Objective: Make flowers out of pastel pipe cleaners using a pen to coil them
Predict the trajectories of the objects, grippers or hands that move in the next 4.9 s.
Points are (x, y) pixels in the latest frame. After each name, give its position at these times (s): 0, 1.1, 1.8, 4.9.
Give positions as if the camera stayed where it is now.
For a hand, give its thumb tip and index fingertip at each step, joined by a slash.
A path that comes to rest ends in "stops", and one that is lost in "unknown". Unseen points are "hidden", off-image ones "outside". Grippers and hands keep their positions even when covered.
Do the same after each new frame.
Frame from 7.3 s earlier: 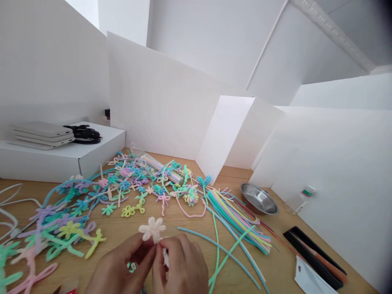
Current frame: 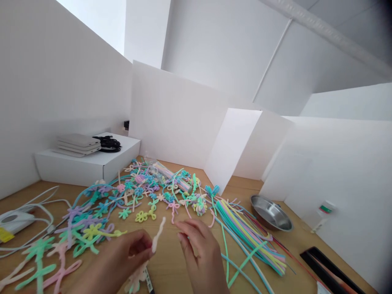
cream pipe cleaner flower: (146, 260) (163, 257) (166, 250) (166, 235)
left hand: (157, 259)/(154, 263) (168, 246)/(168, 252) (165, 258)/(163, 261) (156, 241)/(164, 224)
right hand: (184, 234)/(175, 225) (183, 245)/(175, 240) (173, 256)/(171, 261) (180, 232)/(177, 231)

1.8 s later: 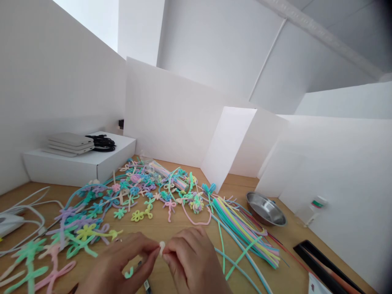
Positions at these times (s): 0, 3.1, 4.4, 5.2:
cream pipe cleaner flower: (161, 247) (161, 233) outside (150, 229)
left hand: (160, 256)/(158, 258) (151, 239)/(159, 222) (157, 278)/(156, 283) (147, 221)/(151, 218)
right hand: (167, 253)/(166, 258) (175, 229)/(173, 228) (156, 276)/(157, 276) (152, 256)/(151, 256)

